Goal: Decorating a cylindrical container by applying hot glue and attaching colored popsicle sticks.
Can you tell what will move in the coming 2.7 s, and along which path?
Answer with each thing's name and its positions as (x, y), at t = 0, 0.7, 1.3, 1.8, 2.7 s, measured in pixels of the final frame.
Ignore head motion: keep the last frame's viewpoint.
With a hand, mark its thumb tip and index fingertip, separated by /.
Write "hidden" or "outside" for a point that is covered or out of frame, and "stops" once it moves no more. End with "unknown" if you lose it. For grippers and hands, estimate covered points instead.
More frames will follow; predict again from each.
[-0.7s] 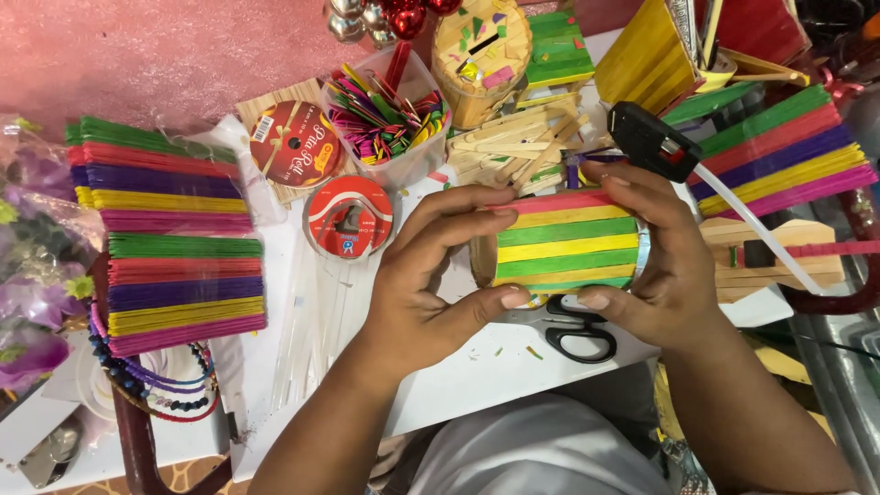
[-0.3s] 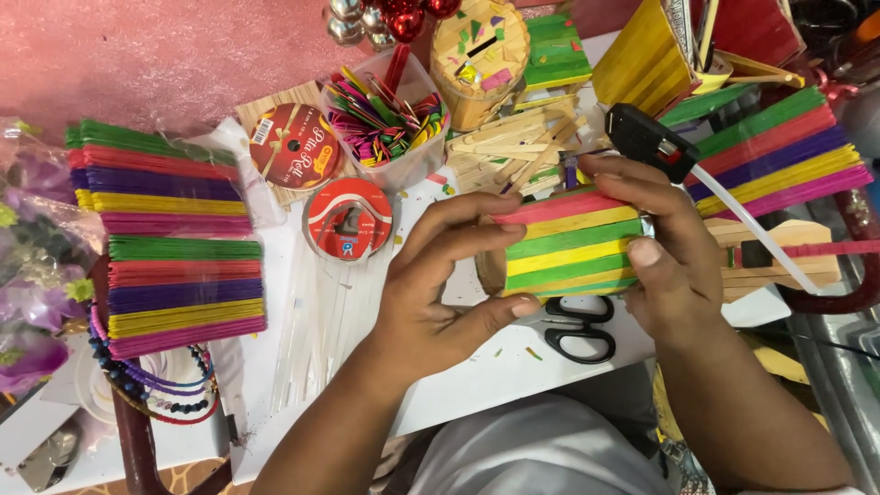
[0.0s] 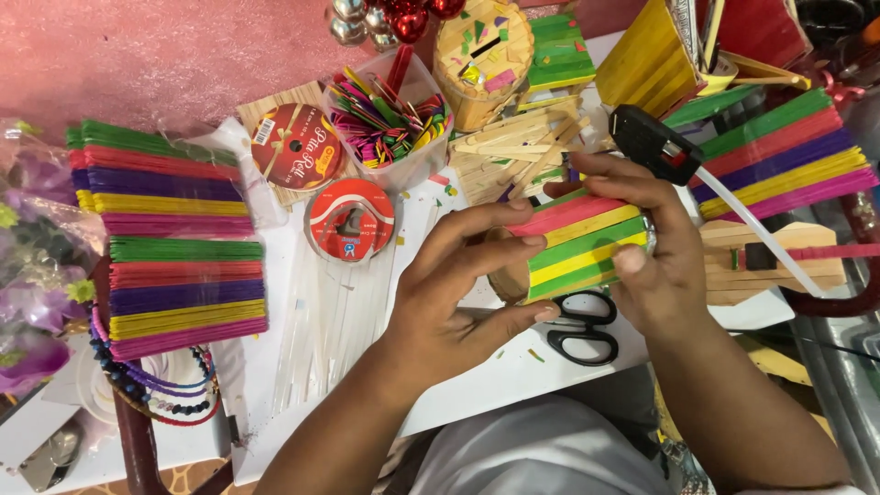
cylindrical container covered in colored popsicle sticks: (571, 245) (565, 237) (556, 215) (532, 250) (515, 235)
left hand: (547, 304)/(533, 244) (454, 245)/(454, 234) (497, 249)/(491, 242) (521, 301)/(508, 186) (542, 290)/(485, 165)
right hand: (618, 250)/(594, 190) (624, 200)/(577, 169) (596, 221)/(588, 148) (508, 292)/(540, 192) (566, 241)/(554, 228)

